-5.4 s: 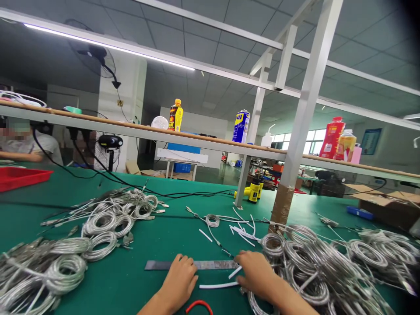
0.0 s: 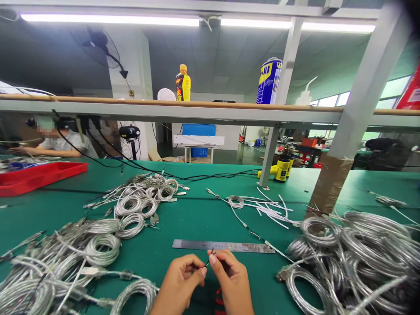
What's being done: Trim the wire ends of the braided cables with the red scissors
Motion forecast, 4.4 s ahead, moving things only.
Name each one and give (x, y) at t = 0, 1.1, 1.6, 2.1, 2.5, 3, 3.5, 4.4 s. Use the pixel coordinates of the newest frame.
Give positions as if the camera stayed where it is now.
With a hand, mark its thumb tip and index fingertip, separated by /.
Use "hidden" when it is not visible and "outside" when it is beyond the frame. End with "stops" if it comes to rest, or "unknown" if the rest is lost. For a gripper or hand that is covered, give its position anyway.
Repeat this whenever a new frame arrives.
red-handled scissors: (220, 303) (220, 303) (220, 303) (220, 303) (220, 303) (220, 303) (220, 303) (214, 272)
left hand: (209, 266)/(209, 277) (203, 254)/(206, 260) (204, 256)/(207, 269) (209, 263)/(211, 263) (202, 252)/(203, 260) (202, 251)/(204, 250) (200, 253)/(202, 254) (203, 251)/(203, 253)
right hand: (211, 256)/(207, 260) (193, 286)/(191, 285) (206, 261)/(202, 253) (209, 252)/(209, 257) (208, 251)/(205, 260) (185, 285)/(190, 283) (184, 288)/(186, 285) (214, 266)/(212, 265)

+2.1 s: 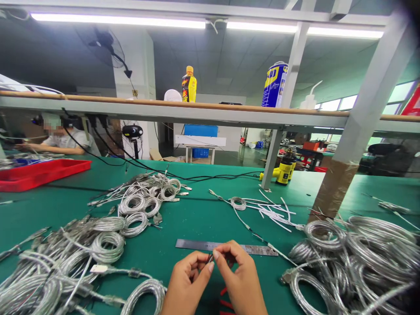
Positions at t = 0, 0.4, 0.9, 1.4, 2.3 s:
red-handled scissors: (225, 303) (225, 303) (225, 303) (225, 303) (220, 272)
left hand: (215, 263)/(217, 263) (208, 252)/(209, 260) (208, 250)/(210, 250) (207, 252)/(208, 254) (210, 251)/(208, 253)
right hand: (215, 252)/(215, 257) (214, 252)/(210, 260) (192, 284)/(196, 283) (191, 287)/(191, 284) (218, 266)/(216, 265)

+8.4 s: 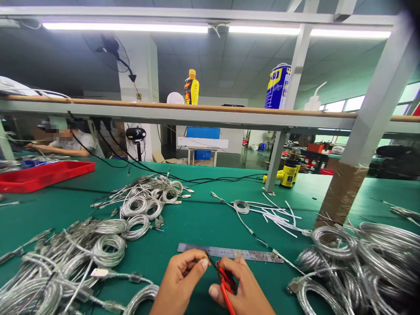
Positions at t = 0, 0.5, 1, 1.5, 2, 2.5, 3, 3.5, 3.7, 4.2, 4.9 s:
steel ruler: (231, 253) (231, 253) (231, 253) (228, 254) (228, 257) (218, 263) (248, 244) stops
red-handled scissors: (224, 283) (228, 285) (229, 285) (239, 310) stops
coiled silver braided cable: (143, 302) (145, 303) (144, 303) (145, 304) (143, 303) (148, 300) (148, 308) (147, 313) stops
left hand: (210, 259)/(212, 268) (212, 263)/(212, 274) (208, 254)/(207, 257) (218, 271)/(214, 286) (200, 245)/(199, 254) (181, 229)/(180, 238) (202, 253)/(201, 263) (202, 259)/(201, 270) (202, 261)/(201, 272) (203, 263)/(202, 275) (199, 246)/(196, 258)
right hand: (209, 288)/(225, 288) (208, 284)/(229, 292) (227, 287)/(234, 293) (218, 264)/(217, 251) (215, 262)/(214, 254) (198, 243)/(202, 261) (230, 230)/(236, 247) stops

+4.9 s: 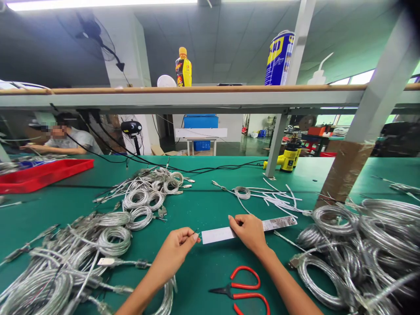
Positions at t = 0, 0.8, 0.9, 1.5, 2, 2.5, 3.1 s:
steel ruler: (249, 229) (249, 229) (249, 228) (249, 229) (248, 236) (250, 240) (250, 240)
coiled silver braided cable: (153, 297) (152, 294) (152, 294) (154, 296) (153, 291) (152, 289) (154, 283)
left hand: (201, 232)/(199, 243) (202, 238)/(201, 250) (202, 238)/(202, 250) (205, 242)/(205, 254) (197, 226)/(200, 240) (202, 235)/(205, 247) (196, 226)/(200, 226)
right hand: (231, 215)/(239, 231) (231, 214)/(239, 231) (231, 214)/(239, 231) (230, 215)/(238, 231) (219, 222)/(221, 232) (204, 216)/(200, 223) (185, 248)/(191, 244)

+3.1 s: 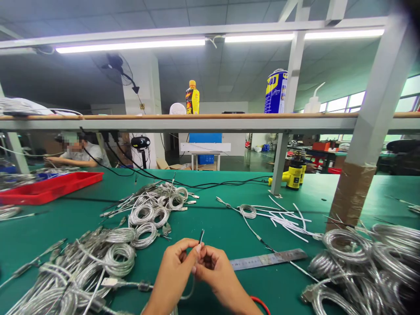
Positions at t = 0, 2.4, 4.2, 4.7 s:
left hand: (203, 246)/(206, 247) (180, 235)/(178, 223) (156, 290)/(152, 291) (192, 283)/(196, 280)
right hand: (192, 269)/(197, 266) (258, 228)/(257, 235) (179, 314)/(180, 295) (215, 266)/(210, 265)

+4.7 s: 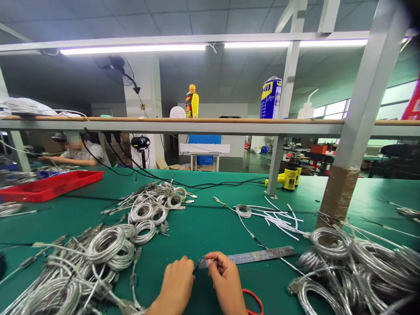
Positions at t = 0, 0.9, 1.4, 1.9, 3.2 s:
coiled silver braided cable: (146, 312) (206, 260) (199, 256) (190, 281) (146, 314)
left hand: (188, 275)/(192, 273) (208, 259)/(209, 270) (202, 252)/(203, 257) (200, 248)/(203, 252) (208, 258)/(208, 269)
right hand: (210, 259)/(205, 259) (209, 248)/(206, 255) (195, 266)/(193, 266) (192, 275)/(190, 275) (206, 251)/(202, 258)

